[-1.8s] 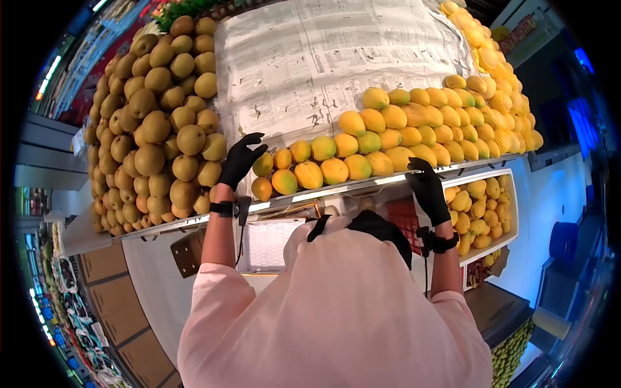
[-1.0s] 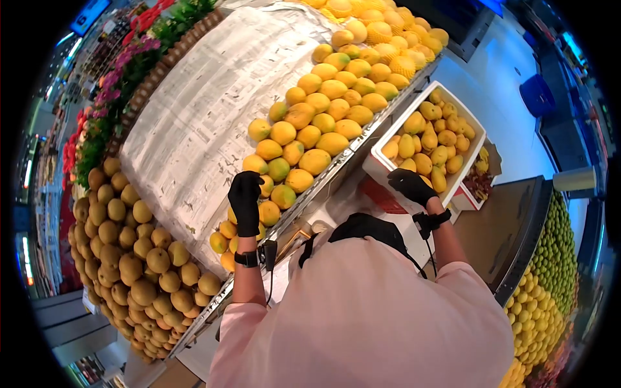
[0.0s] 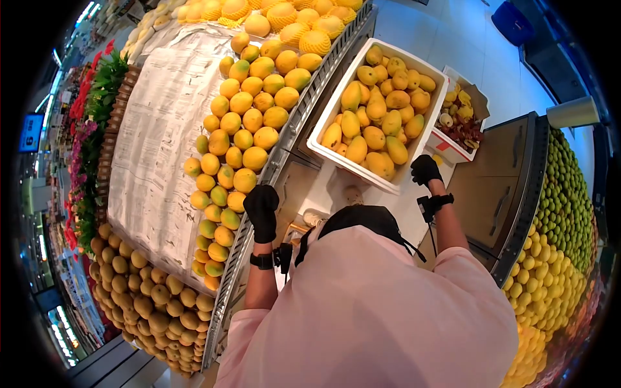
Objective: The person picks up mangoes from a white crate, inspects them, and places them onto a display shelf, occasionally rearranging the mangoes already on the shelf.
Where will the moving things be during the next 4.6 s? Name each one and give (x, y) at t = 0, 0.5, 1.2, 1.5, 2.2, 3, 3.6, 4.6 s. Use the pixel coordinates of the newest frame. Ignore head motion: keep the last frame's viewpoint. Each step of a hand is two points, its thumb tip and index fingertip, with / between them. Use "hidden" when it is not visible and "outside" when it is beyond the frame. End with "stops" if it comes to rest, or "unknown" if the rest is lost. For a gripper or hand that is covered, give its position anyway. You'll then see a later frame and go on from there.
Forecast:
yellow mango: (379, 165) (379, 165) (375, 163) (372, 159) (352, 124) (297, 142) (264, 184) (293, 169)
left hand: (259, 188)/(264, 202) (274, 186)/(286, 193) (260, 203)/(277, 212) (258, 210)/(273, 215) (245, 197)/(258, 209) (305, 166)/(280, 152) (296, 195)/(268, 178) (294, 179)/(282, 175)
right hand: (412, 170)/(416, 173) (410, 156)/(412, 158) (374, 160)/(380, 154) (368, 162)/(372, 159) (362, 122)/(352, 117) (303, 153)/(299, 138) (317, 166)/(307, 162) (303, 187)/(290, 162)

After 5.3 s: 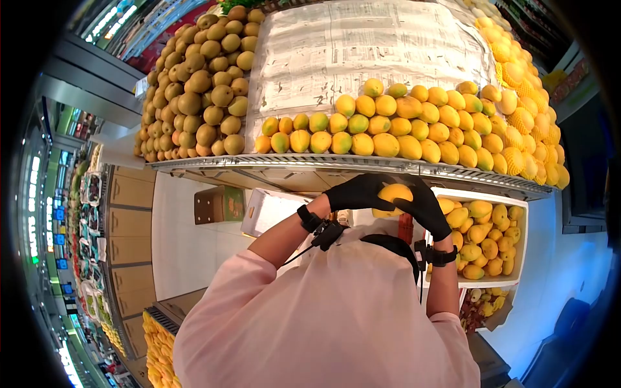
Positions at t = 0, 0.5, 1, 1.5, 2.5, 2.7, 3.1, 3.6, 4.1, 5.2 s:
yellow mango: (393, 198) (349, 171) (247, 127) (253, 129) (247, 117) (250, 122) (254, 117) (259, 119) stops
left hand: (391, 208)/(397, 187) (344, 170)/(348, 153) (248, 121)/(244, 118) (257, 126)/(247, 122) (247, 114)/(244, 106) (250, 129)/(246, 113) (252, 113)/(245, 108) (263, 116)/(260, 112) (254, 121)/(256, 115) (253, 125)/(259, 111)
right hand: (395, 202)/(403, 176) (383, 171)/(383, 157) (386, 169)/(386, 161) (371, 155)/(370, 149) (369, 156)/(368, 151) (343, 144)/(342, 138) (292, 137)/(291, 133) (304, 139)/(304, 136) (306, 135)/(305, 131) (340, 148)/(339, 142)

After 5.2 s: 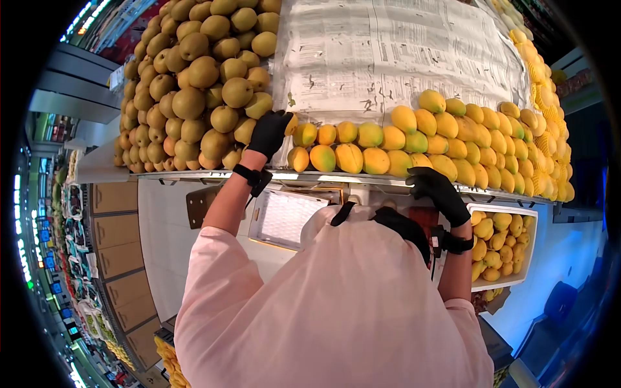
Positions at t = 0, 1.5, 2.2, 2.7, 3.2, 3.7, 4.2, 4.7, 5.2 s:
greenish-yellow mango: (482, 228) (482, 228) (482, 228) (482, 228) (482, 228) (482, 228) (482, 228) (482, 228) (494, 213)
left hand: (281, 132)/(291, 115) (309, 145)/(318, 124) (274, 131)/(276, 114) (278, 139)/(277, 124) (313, 116)/(307, 121) (400, 122)/(392, 140) (465, 164)/(456, 175) (466, 175)/(462, 185) (458, 187)/(458, 194)
right hand: (419, 185)/(413, 174) (423, 181)/(416, 171) (420, 180)/(414, 170) (422, 181)/(416, 172) (464, 209)/(458, 212) (481, 255)/(477, 255) (489, 275)/(485, 275) (500, 261)/(495, 264) (503, 221)/(499, 226)

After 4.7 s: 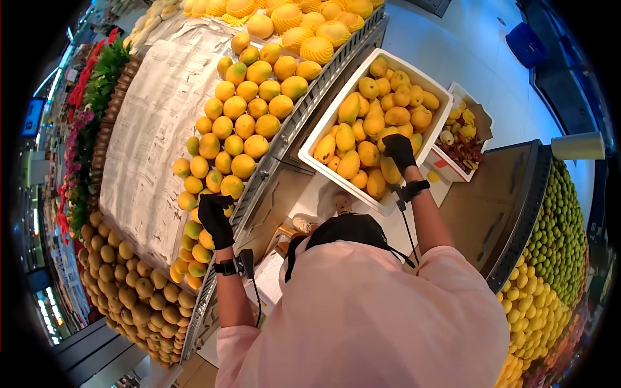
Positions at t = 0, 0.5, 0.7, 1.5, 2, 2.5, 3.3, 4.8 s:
greenish-yellow mango: (349, 108) (349, 107) (351, 107) (353, 114) (314, 141) (281, 146) (266, 161) (271, 188)
left hand: (209, 198)/(220, 202) (207, 219)/(218, 217) (203, 230)/(217, 226) (226, 198)/(238, 204) (302, 173)/(288, 150) (283, 169)/(266, 149) (262, 182)/(255, 161) (277, 210)/(246, 195)
right hand: (385, 139)/(386, 146) (346, 111)/(355, 115) (340, 105)/(350, 114) (360, 118)/(356, 114) (317, 155)/(310, 137) (300, 154)/(290, 142) (285, 167)/(276, 157) (276, 211)/(254, 184)

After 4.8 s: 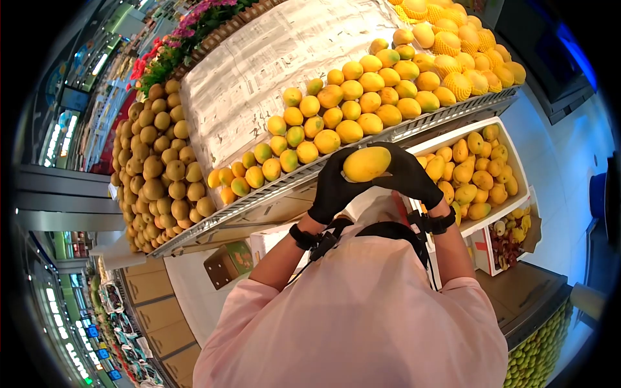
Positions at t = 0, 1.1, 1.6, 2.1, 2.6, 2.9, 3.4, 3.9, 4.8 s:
greenish-yellow mango: (367, 164) (371, 172) (346, 173) (270, 143) (245, 128) (254, 128) (257, 130) stops
left hand: (373, 181)/(356, 152) (374, 190)/(367, 158) (340, 180)/(345, 157) (266, 145)/(268, 130) (247, 131)/(245, 116) (257, 131)/(255, 118) (261, 139)/(258, 119) (263, 140)/(262, 124) (264, 139)/(259, 119)
right hand: (375, 181)/(372, 148) (377, 181)/(378, 156) (357, 167)/(358, 156) (346, 154)/(348, 149) (350, 150)/(352, 148) (352, 152)/(354, 152) (348, 150)/(351, 150) (353, 152)/(353, 152) (368, 157)/(368, 156)

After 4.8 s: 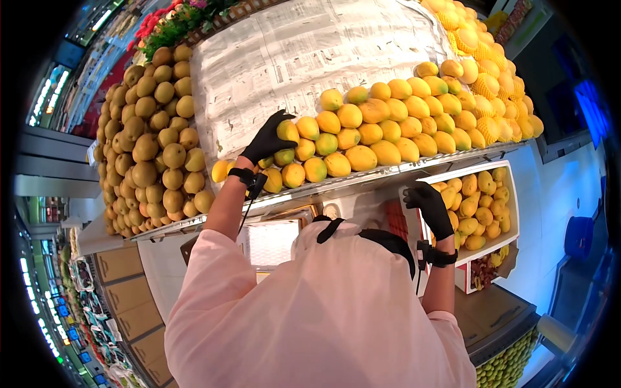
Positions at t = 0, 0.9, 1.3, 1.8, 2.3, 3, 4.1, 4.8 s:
yellow mango: (468, 226) (468, 226) (468, 226) (468, 226) (468, 226) (468, 225) (476, 218) (451, 203)
left hand: (295, 142)/(292, 117) (392, 150)/(394, 148) (418, 183)/(416, 192) (407, 199)/(400, 212) (392, 199)/(387, 214) (381, 199)/(381, 208) (396, 198)/(397, 204) (440, 216)/(444, 196)
right hand: (410, 191)/(408, 189) (456, 235)/(451, 237) (454, 246)/(451, 248) (460, 243)/(455, 248) (446, 240)/(447, 243) (467, 225)/(467, 233) (479, 229)/(478, 218) (456, 221)/(457, 197)

